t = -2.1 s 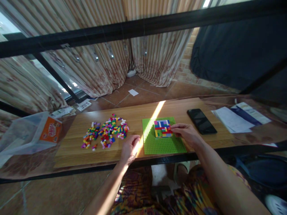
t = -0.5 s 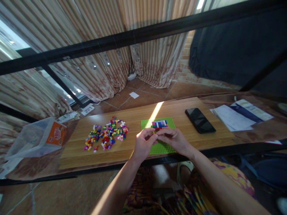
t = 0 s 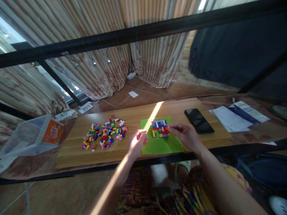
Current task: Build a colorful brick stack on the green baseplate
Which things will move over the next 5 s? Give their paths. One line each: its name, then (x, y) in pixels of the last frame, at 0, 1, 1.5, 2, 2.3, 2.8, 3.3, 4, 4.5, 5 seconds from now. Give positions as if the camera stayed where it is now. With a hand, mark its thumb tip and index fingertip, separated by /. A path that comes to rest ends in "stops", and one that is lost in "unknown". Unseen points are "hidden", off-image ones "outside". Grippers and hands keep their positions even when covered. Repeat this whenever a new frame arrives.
left hand: (147, 133)/(147, 133) (134, 138)/(134, 137) (133, 139)/(135, 137) (133, 139)/(135, 137) (133, 139)/(135, 137) (133, 139)/(135, 137) (134, 139)/(135, 137) (134, 139)/(135, 138) (130, 140)/(131, 138) (126, 131)/(128, 128)
right hand: (168, 129)/(167, 129) (166, 131)/(166, 131) (167, 131)/(166, 132) (166, 131)/(166, 130) (167, 129)/(167, 128) (168, 129)/(166, 126) (167, 129)/(166, 126) (165, 129)/(167, 127) (166, 128)/(168, 127) (170, 124)/(170, 124)

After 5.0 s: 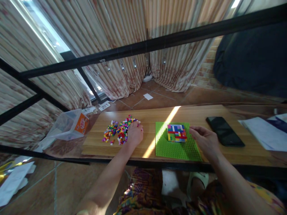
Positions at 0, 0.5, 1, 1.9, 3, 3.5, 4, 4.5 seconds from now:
small red brick: hidden hidden (169, 136) (188, 133) (184, 132) stops
left hand: (142, 130)/(144, 128) (152, 134)/(153, 135) (172, 139)/(168, 134) (162, 138)/(160, 141) (157, 142)/(156, 143) stops
right hand: (189, 129)/(189, 129) (181, 134)/(179, 134) (171, 144)/(167, 140) (191, 134)/(189, 135) (186, 133)/(184, 134) stops

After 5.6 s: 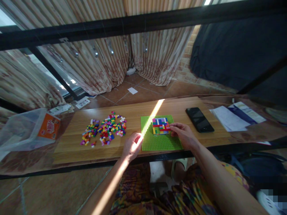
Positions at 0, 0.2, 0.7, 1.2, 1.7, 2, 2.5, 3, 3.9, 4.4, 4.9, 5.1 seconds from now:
small orange brick: hidden hidden hidden hidden hidden hidden hidden hidden hidden hidden (122, 125) (129, 128)
left hand: (143, 138)/(143, 139) (143, 138)/(143, 139) (143, 138)/(143, 139) (143, 138)/(143, 139) (147, 136)/(148, 136) (157, 129)/(158, 130) (158, 127)/(158, 129) (158, 129)/(159, 130) (141, 140)/(143, 133) (120, 133)/(120, 127) (119, 128)/(122, 125) (128, 129)/(128, 126)
right hand: (169, 127)/(170, 128) (169, 129)/(170, 129) (169, 129)/(170, 129) (165, 126)/(166, 128) (161, 128)/(164, 127) (165, 124)/(165, 126) (165, 124)/(165, 126) (166, 124)/(165, 126) (167, 126)/(166, 128) (167, 126)/(167, 128) (167, 126)/(166, 128) (172, 122)/(170, 124)

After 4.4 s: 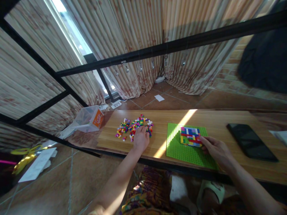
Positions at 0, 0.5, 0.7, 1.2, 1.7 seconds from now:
small orange brick: hidden (149, 127) (156, 130) (185, 139) (194, 136)
left hand: (147, 134)/(148, 129) (147, 129)/(150, 126) (156, 131)/(155, 128) (187, 142)/(186, 139) (185, 142)/(186, 138)
right hand: (199, 137)/(197, 139) (198, 137)/(196, 139) (206, 133)/(203, 135) (189, 140)/(185, 139) (197, 137)/(193, 140)

